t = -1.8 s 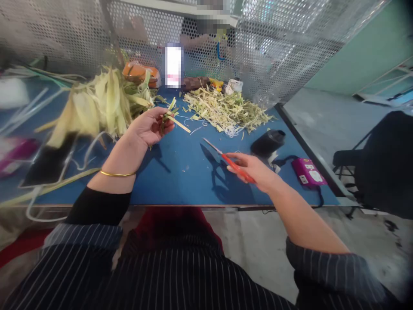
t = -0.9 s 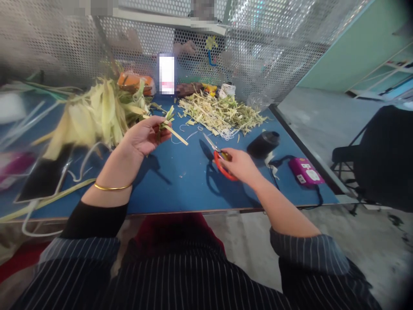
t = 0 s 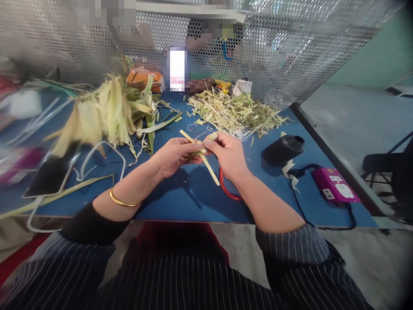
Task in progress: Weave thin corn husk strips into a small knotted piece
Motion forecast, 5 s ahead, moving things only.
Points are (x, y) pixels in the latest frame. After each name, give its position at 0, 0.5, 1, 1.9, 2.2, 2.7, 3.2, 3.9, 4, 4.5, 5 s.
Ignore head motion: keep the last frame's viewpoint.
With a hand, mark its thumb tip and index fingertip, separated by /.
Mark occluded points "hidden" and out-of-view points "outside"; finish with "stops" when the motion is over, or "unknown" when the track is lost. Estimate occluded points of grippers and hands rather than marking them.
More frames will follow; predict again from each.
woven corn husk piece: (201, 152) (197, 147) (191, 145) (191, 144) (191, 144) (199, 148) (200, 151) (202, 151) (202, 151) (199, 154) (206, 161)
thin white thread: hidden hidden (203, 144) (218, 132) (218, 132) (203, 147) (203, 148) (205, 149) (205, 150) (207, 151) (206, 154)
left hand: (204, 147)/(205, 149) (201, 142)/(200, 145) (193, 139)/(193, 143) (193, 140)/(192, 143) (194, 139)/(192, 141) (202, 144)/(200, 146) (205, 146)/(202, 148) (205, 148)/(203, 149) (206, 148)/(202, 148) (206, 154)/(202, 154) (212, 164)/(211, 162)
right hand: (205, 141)/(206, 146) (206, 142)/(203, 133) (208, 141)/(208, 146) (236, 123)/(233, 131) (234, 126)/(232, 132) (206, 146)/(208, 149) (204, 147)/(207, 150) (206, 146)/(209, 149) (206, 145)/(209, 149) (212, 146)/(211, 149) (207, 148)/(209, 149)

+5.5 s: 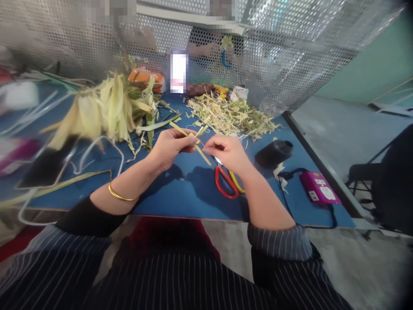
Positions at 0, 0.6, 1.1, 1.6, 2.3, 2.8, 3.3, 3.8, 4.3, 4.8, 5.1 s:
woven corn husk piece: (196, 142) (194, 143) (207, 163) (194, 141) (192, 142) (207, 160) (190, 137) (192, 141) (206, 159) (191, 138) (193, 141)
thin white thread: (201, 146) (205, 150) (209, 153) (201, 146) (206, 147) (210, 149) (199, 142) (204, 146) (209, 150) (197, 142) (196, 144)
left hand: (200, 139)/(197, 136) (197, 147)/(198, 143) (215, 168)/(210, 162) (199, 139)/(197, 136) (199, 146)/(196, 143) (212, 166)/(208, 159) (196, 137)/(194, 135) (194, 146)/(196, 142) (212, 165)/(208, 154) (195, 138)/(193, 136) (196, 144)/(197, 141)
right hand: (203, 149)/(207, 152) (200, 154)/(197, 161) (208, 143)/(212, 147) (206, 152)/(208, 156) (202, 153)/(202, 161) (209, 136)/(213, 144) (206, 149)/(208, 155) (198, 157)/(196, 163) (209, 138)/(211, 145) (207, 146)/(207, 152) (196, 157)/(197, 163)

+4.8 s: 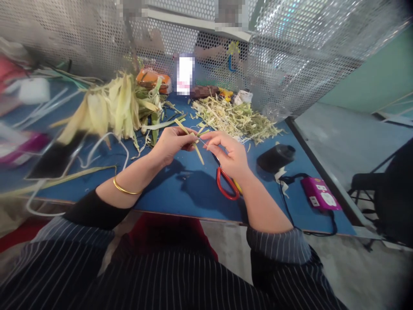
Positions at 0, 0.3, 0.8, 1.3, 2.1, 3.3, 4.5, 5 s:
woven corn husk piece: (195, 139) (197, 141) (210, 160) (196, 142) (192, 158) (191, 167) stops
thin white thread: (201, 142) (200, 144) (214, 151) (203, 142) (194, 150) (196, 161) (198, 159) (201, 161)
left hand: (199, 138)/(198, 137) (200, 144)/(201, 142) (215, 166)/(210, 154) (200, 139)/(198, 138) (192, 153)/(194, 152) (195, 158)/(195, 160) (195, 163)/(198, 167) (201, 159)/(201, 165)
right hand: (211, 146)/(210, 152) (200, 156)/(200, 163) (214, 137)/(217, 144) (210, 145)/(211, 151) (201, 150)/(201, 156) (195, 155)/(198, 161) (196, 149)/(201, 157) (209, 141)/(208, 130)

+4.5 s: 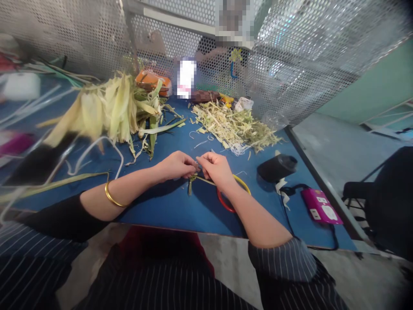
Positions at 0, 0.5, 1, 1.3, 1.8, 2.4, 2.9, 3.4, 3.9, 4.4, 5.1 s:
woven corn husk piece: (193, 177) (193, 177) (193, 178) (192, 178) (193, 176) (194, 175) (195, 175) (193, 175) (192, 174) (194, 171) (193, 168)
left hand: (195, 171)/(198, 176) (202, 167)/(201, 174) (202, 166)/(199, 173) (201, 164)/(199, 169) (199, 163)/(199, 167) (201, 164)/(199, 164) (200, 167)/(198, 166) (193, 165)/(195, 167) (192, 163)/(194, 164) (190, 163)/(195, 164) (194, 158)/(195, 160)
right hand: (197, 157)/(201, 165) (211, 149)/(209, 138) (199, 166)/(200, 166) (196, 171)/(202, 174) (197, 168)/(201, 173) (205, 165)/(205, 170) (207, 161)/(202, 154) (199, 169)/(196, 162) (198, 167)/(196, 161) (200, 166)/(198, 168) (198, 163)/(198, 163)

